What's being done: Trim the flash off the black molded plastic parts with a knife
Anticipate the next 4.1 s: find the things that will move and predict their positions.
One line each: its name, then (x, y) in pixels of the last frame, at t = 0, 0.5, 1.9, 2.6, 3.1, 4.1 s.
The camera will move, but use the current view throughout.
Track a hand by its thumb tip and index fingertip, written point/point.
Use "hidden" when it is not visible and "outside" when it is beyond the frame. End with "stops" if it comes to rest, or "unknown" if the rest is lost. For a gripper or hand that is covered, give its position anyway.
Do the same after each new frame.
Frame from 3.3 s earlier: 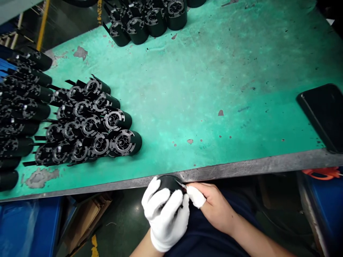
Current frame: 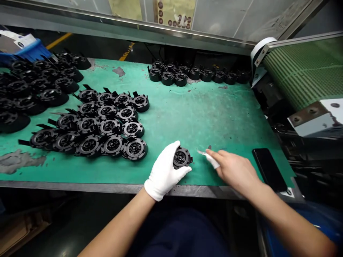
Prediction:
small trimming knife: (206, 154) (215, 145) (191, 145) (200, 149) (186, 162) (184, 163)
black round molded plastic part: (181, 158) (182, 160) (179, 153) (174, 161) stops
left hand: (188, 169)/(179, 144) (187, 170)/(185, 143) (189, 159)/(173, 138) (174, 166)/(174, 142) (186, 172)/(173, 145) (189, 171)/(174, 147)
right hand: (217, 163)/(206, 152) (225, 156)/(213, 145) (201, 148)/(192, 144) (214, 157)/(200, 150) (200, 166)/(187, 160) (204, 173)/(190, 162)

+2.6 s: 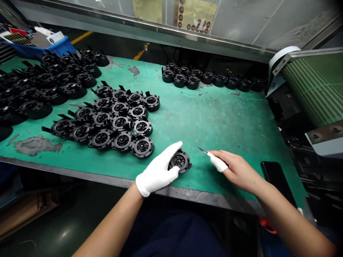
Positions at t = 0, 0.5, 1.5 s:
small trimming knife: (207, 153) (191, 164) (189, 165)
left hand: (179, 167)/(182, 143) (191, 174)/(181, 147) (194, 174)/(182, 148)
right hand: (221, 163)/(207, 154) (205, 171)/(193, 163) (209, 178)/(195, 165)

